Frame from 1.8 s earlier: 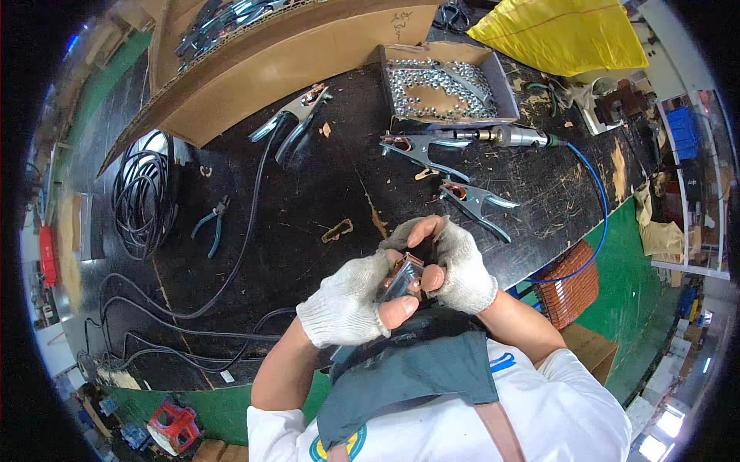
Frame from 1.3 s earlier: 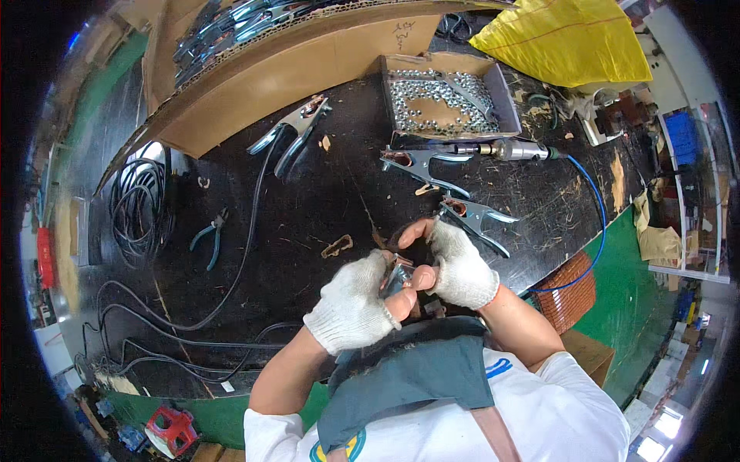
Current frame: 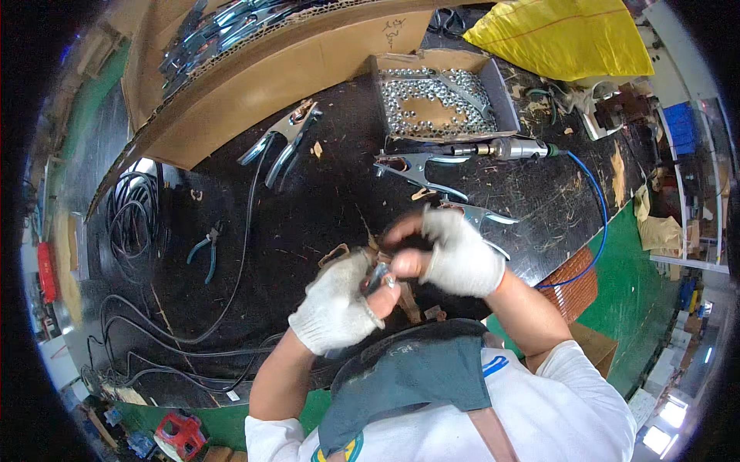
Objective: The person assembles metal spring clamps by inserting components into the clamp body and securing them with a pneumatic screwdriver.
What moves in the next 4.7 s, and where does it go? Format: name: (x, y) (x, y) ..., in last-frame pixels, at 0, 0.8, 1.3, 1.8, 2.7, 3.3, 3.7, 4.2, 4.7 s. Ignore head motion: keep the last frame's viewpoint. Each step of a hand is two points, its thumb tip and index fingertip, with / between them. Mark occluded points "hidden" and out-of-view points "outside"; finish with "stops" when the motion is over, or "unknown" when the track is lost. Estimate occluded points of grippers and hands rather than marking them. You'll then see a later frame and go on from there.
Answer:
metal spring clamp: (377, 281) (353, 247) (356, 253) (356, 252) (335, 179) (327, 195) stops
metal spring clamp: (480, 219) (480, 219) (480, 219) (480, 219) (461, 217) (521, 245) (508, 265) (408, 324) (393, 338)
black cable with ring terminal: hidden hidden hidden hidden hidden (261, 342) (251, 348) (247, 337) (247, 334)
left hand: (397, 286)/(375, 267) (379, 230)/(363, 223) (376, 231)/(371, 223) (388, 235)/(376, 222) (357, 176)/(331, 155) (393, 321)/(395, 308) (376, 309)/(367, 298) (371, 332)/(371, 321) (383, 338)/(382, 327)
right hand: (393, 255)/(397, 233) (405, 175)/(403, 164) (403, 227)/(385, 210) (387, 215)/(402, 199) (468, 240)/(479, 203) (532, 230)/(523, 220) (554, 240)/(535, 220) (445, 323)/(437, 280) (423, 332)/(423, 310)

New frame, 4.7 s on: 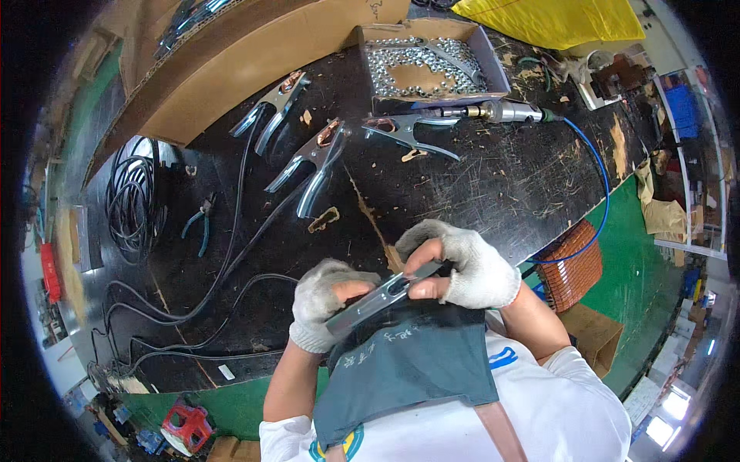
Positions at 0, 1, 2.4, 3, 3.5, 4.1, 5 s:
metal spring clamp: (382, 298) (377, 263) (364, 244) (358, 252) (360, 247) (349, 234) (317, 169)
metal spring clamp: (406, 131) (406, 131) (406, 131) (406, 131) (406, 131) (406, 131) (397, 150)
black cable with ring terminal: (237, 303) (232, 309) (233, 303) (228, 317) (229, 317) (228, 310) hidden
left hand: (374, 303)/(373, 291) (396, 297)/(365, 249) (389, 235)/(376, 221) (385, 227)/(372, 217) (385, 232)/(372, 213) (367, 223)/(354, 199) (403, 287)/(400, 282)
right hand: (414, 294)/(414, 270) (402, 269)/(404, 258) (403, 80)/(403, 78) (392, 226)/(380, 214) (384, 234)/(401, 211) (396, 248)/(400, 207) (407, 173)/(422, 147)

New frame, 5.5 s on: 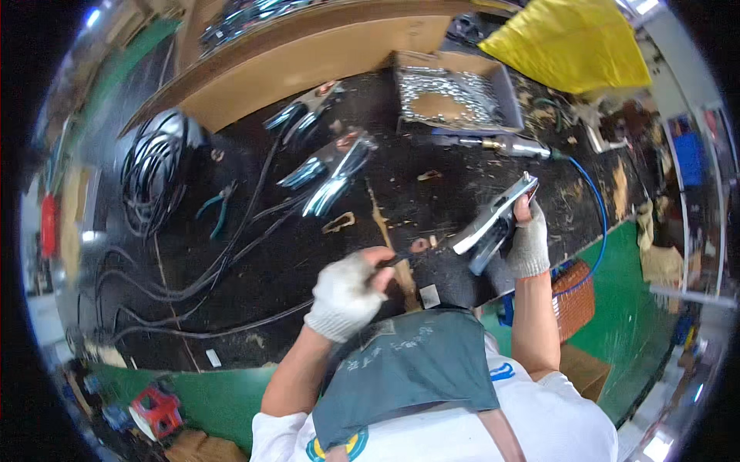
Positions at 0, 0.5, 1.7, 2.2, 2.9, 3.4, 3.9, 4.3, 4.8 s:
metal spring clamp: (497, 219) (451, 255) (417, 302) (406, 318) (392, 315) (391, 315) (381, 313) (390, 283) (400, 293)
black cable with ring terminal: (237, 330) (242, 325) (251, 317) (244, 321) (241, 324) (237, 329) (230, 328) (232, 321) (237, 323)
left hand: (389, 273)/(388, 257) (390, 286)/(381, 275) (374, 310)/(368, 303) (366, 319)/(358, 304) (379, 327)/(369, 315) (381, 329)/(375, 317) (358, 295)/(386, 272) (396, 313)/(396, 268) (415, 310)/(403, 283)
right hand: (520, 194)/(507, 192) (496, 250)/(478, 226) (450, 326)/(455, 298) (437, 342)/(440, 328) (433, 334)/(435, 324) (422, 331)/(426, 320) (417, 314)/(421, 305) (428, 287)/(430, 281) (423, 289)/(421, 267)

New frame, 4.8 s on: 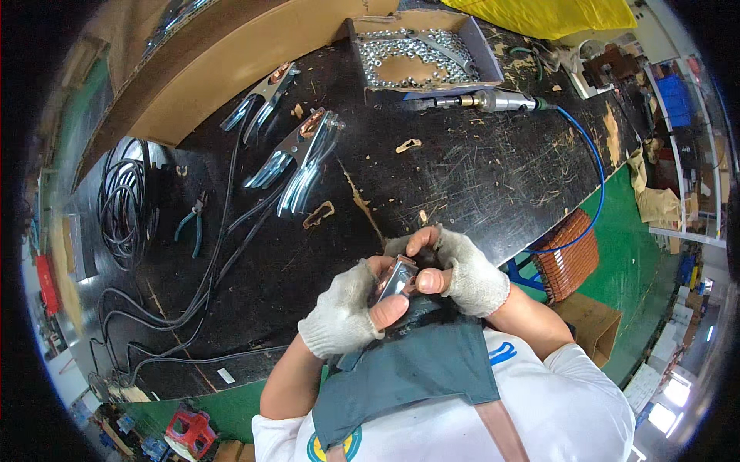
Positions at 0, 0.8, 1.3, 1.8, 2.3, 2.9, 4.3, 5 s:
metal spring clamp: (391, 289) (391, 286) (384, 279) (355, 243) (350, 232) (348, 245) (351, 246) (362, 245)
black cable with ring terminal: (229, 355) (227, 357) (227, 349) (218, 348) (220, 339) (220, 349) (219, 350) (216, 355)
left hand: (410, 303)/(394, 270) (408, 302)/(394, 274) (407, 301)/(391, 268) (393, 241)/(373, 229) (383, 225)/(361, 211) (388, 215)/(379, 217) (391, 227)/(382, 221) (394, 230)/(379, 223)
right hand: (415, 280)/(409, 251) (404, 279)/(395, 259) (397, 276)/(402, 260) (412, 63)/(414, 58) (391, 69)/(390, 66) (384, 206)/(380, 203) (392, 227)/(412, 208) (424, 242)/(431, 231)

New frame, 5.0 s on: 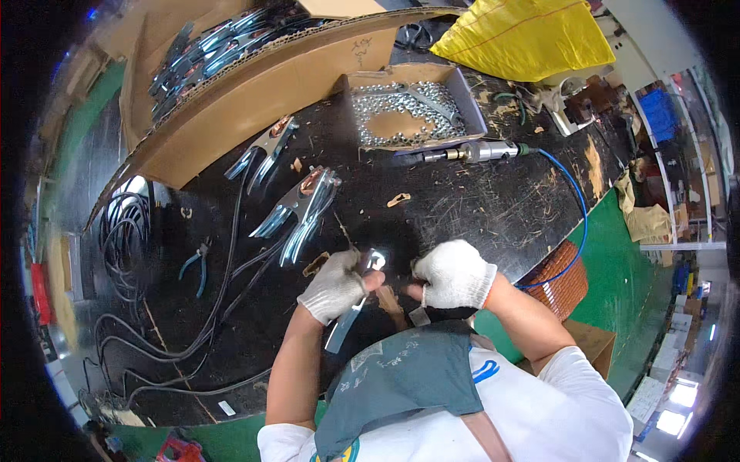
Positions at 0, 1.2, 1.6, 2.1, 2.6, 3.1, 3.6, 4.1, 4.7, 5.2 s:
metal spring clamp: (291, 201) (291, 201) (291, 201) (291, 201) (291, 201) (291, 201) (291, 201) (291, 201) (291, 201) (318, 196)
metal spring clamp: (311, 213) (311, 213) (311, 213) (311, 213) (311, 213) (311, 213) (311, 193) (348, 289) (347, 298) (356, 297)
metal spring clamp: (358, 295) (357, 293) (359, 296) (362, 310) (361, 322) (358, 313) (366, 271) stops
pneumatic screwdriver with blue hose: (484, 151) (478, 150) (496, 161) (518, 245) (486, 295) (476, 297) (525, 242) (519, 274) (481, 273) (519, 245)
black cable with ring terminal: (222, 389) (210, 398) (214, 399) (231, 397) (236, 398) (233, 394) hidden hidden hidden hidden
left hand: (386, 279)/(372, 271) (382, 276)/(374, 267) (382, 274)/(371, 269) (385, 288)/(372, 275) (385, 298)/(355, 280) (373, 290)/(352, 281) (315, 206)/(290, 182) (378, 289)/(339, 266) (375, 288)/(340, 273) (326, 205)/(303, 179)
right hand: (413, 288)/(420, 277) (498, 136)/(498, 149) (498, 141)/(512, 135) (553, 227)/(552, 177) (479, 294)/(523, 237) (457, 303)/(489, 267) (511, 265)/(533, 219) (541, 313)/(587, 243) (468, 297)/(496, 258) (497, 274)/(517, 220)

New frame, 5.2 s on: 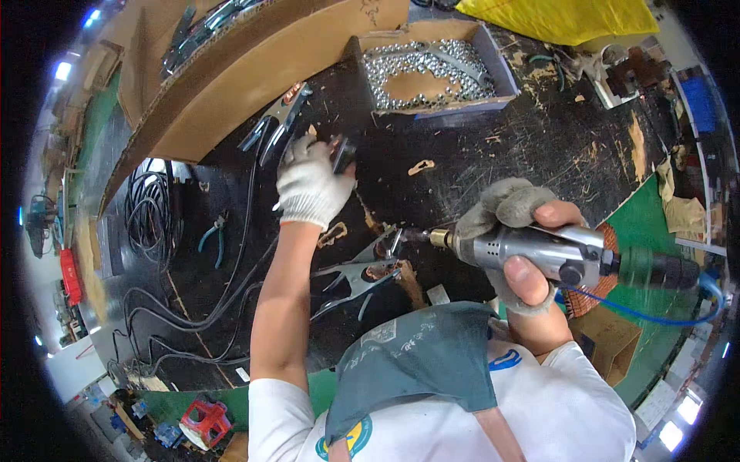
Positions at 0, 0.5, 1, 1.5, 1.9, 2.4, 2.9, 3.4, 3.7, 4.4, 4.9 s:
metal spring clamp: (335, 162) (344, 249) (347, 258) (345, 213) stops
metal spring clamp: (279, 118) (279, 118) (279, 118) (279, 118) (310, 137) (338, 247) (346, 255) (344, 248) (308, 166) (317, 158) (317, 158)
pneumatic screwdriver with blue hose: (532, 252) (517, 280) (507, 275) (537, 193) (544, 202) (582, 253) (534, 244) (526, 227) (549, 155) (549, 136) (536, 147)
left hand: (345, 170)/(320, 144) (372, 248)/(350, 223) (370, 250)/(348, 231) (335, 131)/(304, 119) (316, 154)/(291, 141) (372, 251)/(381, 235) (379, 268)/(388, 258) (387, 260)/(383, 256) (342, 175)/(332, 152) (243, 192)/(234, 180) (143, 270)/(133, 264)
right hand: (513, 269)/(545, 205) (498, 320)/(583, 234) (461, 288)/(498, 252) (520, 206)/(550, 146) (535, 218)/(555, 159) (582, 275)/(619, 197) (517, 264)/(525, 197) (521, 238)/(524, 181) (570, 155)/(573, 109) (566, 131)/(560, 128) (549, 123)/(551, 108)

